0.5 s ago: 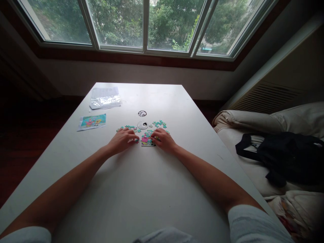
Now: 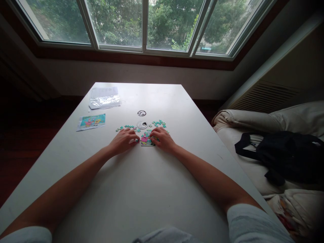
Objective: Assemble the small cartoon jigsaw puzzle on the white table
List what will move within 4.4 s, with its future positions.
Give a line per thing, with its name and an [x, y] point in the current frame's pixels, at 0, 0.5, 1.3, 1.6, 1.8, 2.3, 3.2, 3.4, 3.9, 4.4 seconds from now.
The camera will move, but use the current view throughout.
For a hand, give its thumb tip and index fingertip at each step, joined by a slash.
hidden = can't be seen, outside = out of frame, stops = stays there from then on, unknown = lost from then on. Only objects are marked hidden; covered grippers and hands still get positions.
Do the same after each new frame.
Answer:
left hand: [137, 141]/[139, 141] [137, 141]/[138, 141] [138, 140]/[139, 139] [139, 133]/[141, 133] [140, 133]/[141, 132] [141, 132]/[141, 133] [141, 136]/[142, 137] [140, 134]/[141, 135] [135, 127]/[136, 125] [136, 128]/[136, 127]

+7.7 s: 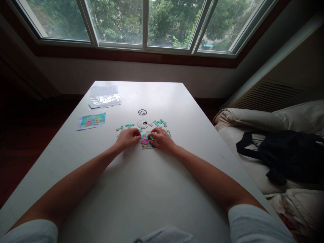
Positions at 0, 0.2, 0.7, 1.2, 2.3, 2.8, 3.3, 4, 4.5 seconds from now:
small teal puzzle piece: hidden hidden hidden hidden hidden hidden [134, 131] [145, 134] [148, 136]
left hand: [140, 136]/[140, 137] [141, 138]/[140, 138] [141, 138]/[140, 139] [142, 138]/[140, 139] [143, 145]/[141, 144] [137, 131]/[138, 129] [136, 134]/[136, 132] [146, 135]/[146, 134] [147, 137]/[148, 137]
right hand: [150, 141]/[148, 138] [150, 141]/[148, 138] [150, 141]/[148, 138] [150, 140]/[148, 138] [164, 126]/[161, 126] [160, 129]/[159, 130] [159, 130]/[158, 131] [154, 133]/[154, 135] [152, 134]/[153, 136]

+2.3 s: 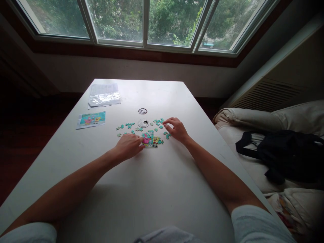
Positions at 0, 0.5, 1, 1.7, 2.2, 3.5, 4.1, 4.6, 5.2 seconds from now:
small teal puzzle piece: hidden hidden [135, 130] [146, 133] [149, 136] hidden hidden hidden hidden
small teal puzzle piece: hidden hidden hidden hidden hidden [154, 126] [151, 126] [150, 128] [147, 132]
left hand: [144, 144]/[142, 144] [137, 130]/[138, 128] [136, 133]/[137, 131] [148, 134]/[147, 134] [148, 136]/[149, 136] [154, 151]/[157, 145] [153, 149]/[157, 146] [149, 140]/[149, 142] [143, 132]/[144, 132]
right hand: [165, 125]/[163, 125] [162, 128]/[160, 129] [160, 129]/[159, 131] [155, 132]/[155, 134] [153, 134]/[154, 135] [155, 126]/[155, 126] [150, 125]/[151, 125] [151, 128]/[151, 127] [147, 132]/[149, 130]

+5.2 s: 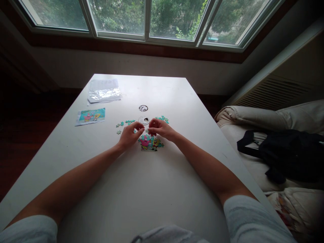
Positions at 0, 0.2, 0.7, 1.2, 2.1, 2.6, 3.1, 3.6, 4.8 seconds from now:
small teal puzzle piece: [147, 130] [146, 130] [145, 130] [142, 131] [141, 140] [142, 141] [142, 144] [142, 144] hidden
left hand: [144, 129]/[144, 130] [145, 130]/[144, 130] [143, 130]/[144, 127] [140, 131]/[142, 130] [139, 141]/[142, 141] [139, 141]/[143, 143] [140, 144]/[138, 145] [141, 144]/[137, 146] [151, 146]/[151, 146]
right hand: [148, 130]/[150, 128] [148, 130]/[150, 128] [147, 130]/[149, 128] [149, 138]/[149, 137] [151, 134]/[150, 134] [151, 134]/[150, 134] [151, 134]/[151, 134] [150, 134]/[150, 134] [164, 126]/[163, 128]

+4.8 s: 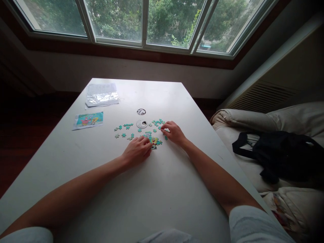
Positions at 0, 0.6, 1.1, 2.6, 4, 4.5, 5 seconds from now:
small teal puzzle piece: hidden hidden hidden hidden [136, 128] [149, 132] [156, 129]
left hand: [151, 150]/[150, 150] [140, 134]/[141, 133] [135, 129]/[131, 120] [135, 128]/[137, 126] [136, 131]/[137, 130] [147, 134]/[147, 135] [152, 145]/[152, 144]
right hand: [163, 130]/[162, 131] [157, 134]/[157, 123] [154, 131]/[153, 121] [154, 135]/[150, 128] [156, 131]/[152, 125] [152, 134]/[152, 133] [157, 130]/[156, 129]

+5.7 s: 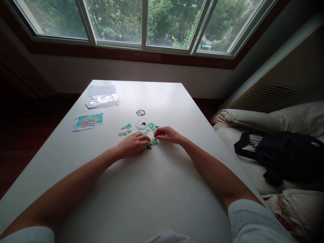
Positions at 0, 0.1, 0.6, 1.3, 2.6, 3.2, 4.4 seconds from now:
partly assembled cartoon puzzle: [150, 142] [151, 142] [151, 141] [151, 142] [153, 145] [154, 149] [150, 141]
left hand: [144, 149]/[152, 147] [144, 149]/[152, 146] [145, 149]/[153, 146] [146, 149]/[153, 146] [150, 152]/[157, 150] [154, 165]/[160, 159] [154, 154]/[156, 145]
right hand: [157, 137]/[155, 137] [157, 138]/[155, 138] [156, 137]/[154, 138] [156, 139]/[156, 139] [161, 124]/[160, 124] [160, 125]/[159, 122] [146, 130]/[142, 129]

